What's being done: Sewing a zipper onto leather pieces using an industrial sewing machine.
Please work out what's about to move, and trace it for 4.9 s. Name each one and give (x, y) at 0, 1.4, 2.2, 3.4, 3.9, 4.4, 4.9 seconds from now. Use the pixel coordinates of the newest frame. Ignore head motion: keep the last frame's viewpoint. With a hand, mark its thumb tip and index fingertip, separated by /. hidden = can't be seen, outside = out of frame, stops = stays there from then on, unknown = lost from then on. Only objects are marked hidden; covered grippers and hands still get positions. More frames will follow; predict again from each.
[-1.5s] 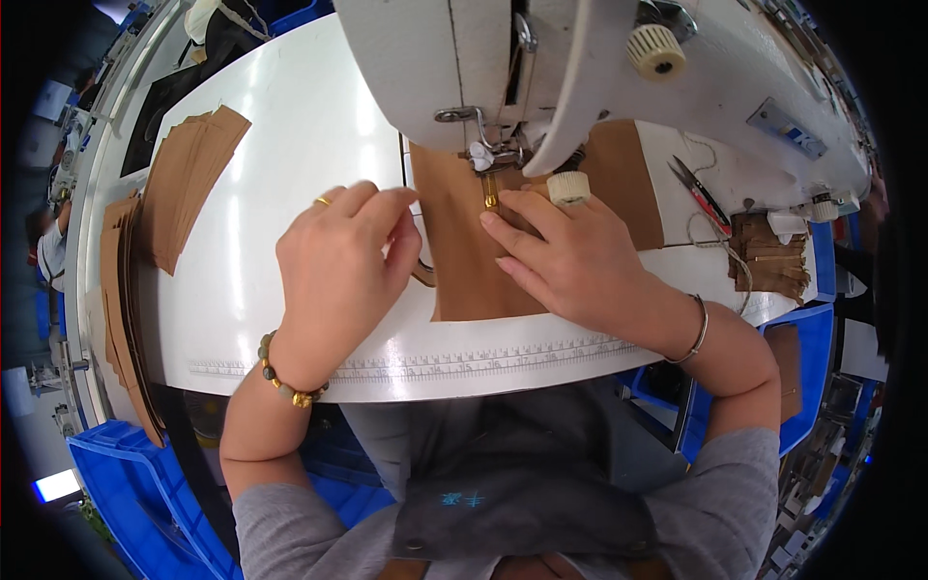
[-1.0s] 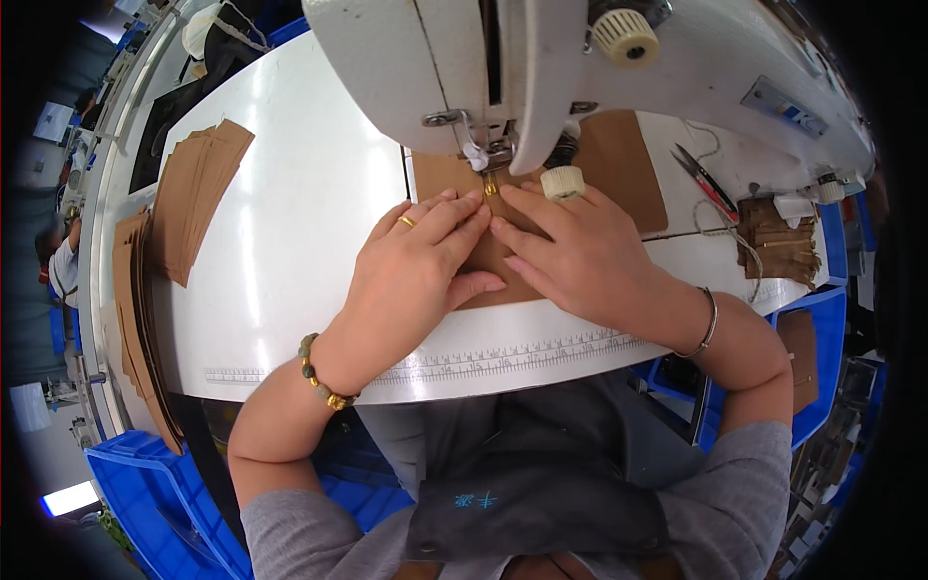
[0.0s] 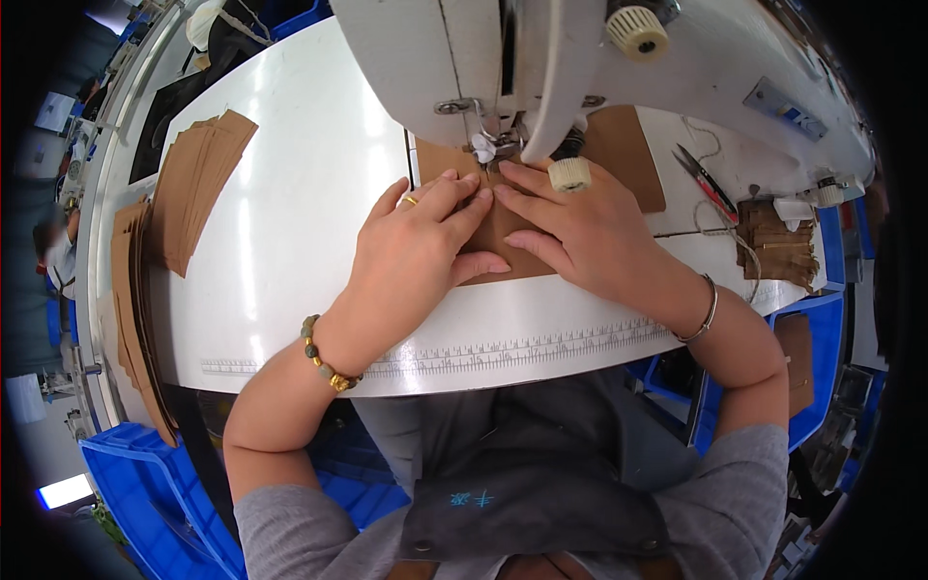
brown leather panel with zipper: (531, 196) (529, 182) (526, 178) (583, 226) (579, 229) (574, 231) (572, 223)
left hand: (497, 269)/(486, 195) (494, 245)/(476, 178) (604, 274)/(595, 186) (502, 303)/(488, 213) (510, 293)/(481, 201) (509, 294)/(482, 201) (508, 283)/(479, 188)
right hand: (514, 242)/(510, 199) (509, 222)/(508, 185) (748, 136)/(752, 132) (775, 203)/(777, 196) (811, 190)/(814, 175) (510, 227)/(513, 194) (511, 209)/(516, 189)

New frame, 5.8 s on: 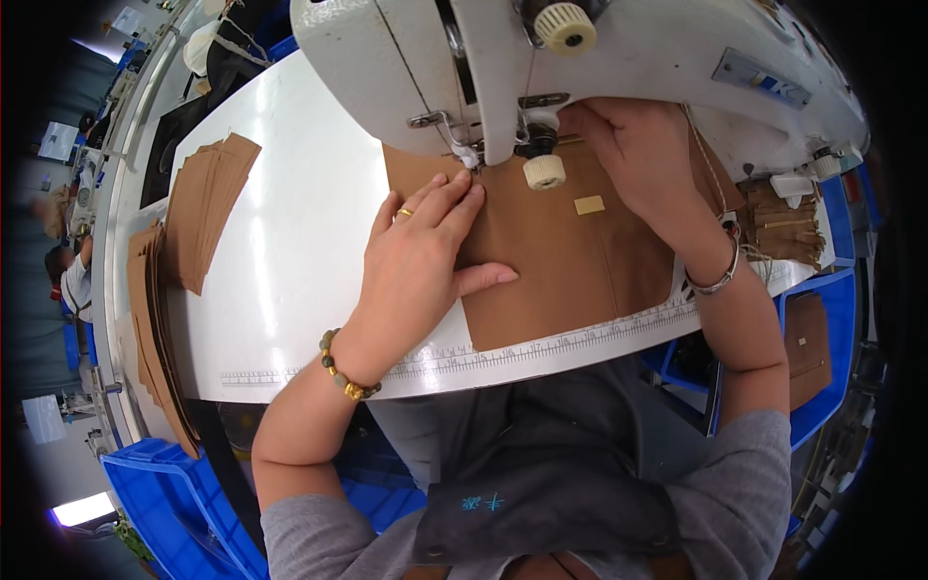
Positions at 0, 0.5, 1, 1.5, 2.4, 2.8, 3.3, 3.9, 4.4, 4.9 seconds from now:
brown leather panel with zipper: (568, 210) (569, 211) (569, 201) (573, 191) (574, 186) (573, 185) (573, 187) (572, 185) (574, 248) (579, 342)
red-handled thread snips: (718, 254) (718, 254) (718, 254) (718, 254) (718, 254) (695, 279) hidden hidden hidden hidden
grey tether cord: (724, 200) (724, 200) (724, 200) (724, 200) (724, 221) (713, 220) (730, 286) (706, 264) (735, 254) (743, 258)
left hand: (508, 278)/(471, 188) (508, 279)/(473, 190) (491, 259)/(473, 186) (473, 242)/(467, 181) (487, 289)/(518, 242) (473, 283)/(517, 242) (470, 276)/(515, 239) (472, 277)/(511, 237) (471, 334)/(506, 296) (492, 419)/(517, 387)
right hand: (567, 110)/(565, 109) (550, 147)/(572, 142) (474, 313)/(469, 232) (318, 290)/(362, 166) (727, 235)/(726, 224) (708, 272)/(718, 246) (735, 323)/(741, 313) (652, 336)/(653, 326) (659, 391)/(664, 392) (761, 400)/(747, 391)

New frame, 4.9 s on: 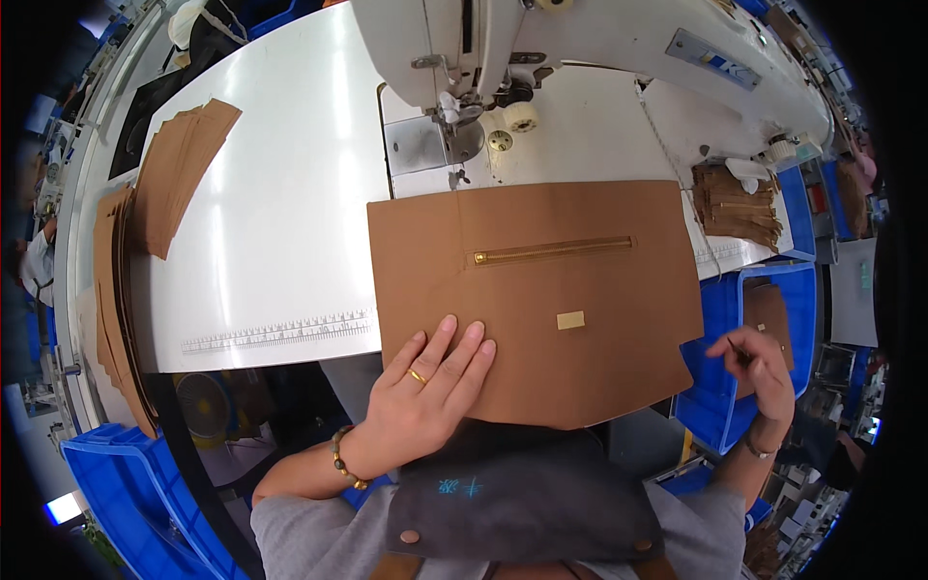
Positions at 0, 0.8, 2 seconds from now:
brown leather panel with zipper: (544, 302) (544, 304) (569, 297)
red-handled thread snips: hidden (471, 183) (742, 260)
grey tether cord: (700, 229) (660, 156) (709, 209)
left hand: (460, 381)/(484, 346) (464, 381)/(487, 349) (417, 354)/(433, 330)
right hand: (726, 361)/(711, 355) (500, 175)/(497, 165) (662, 274)/(672, 262)

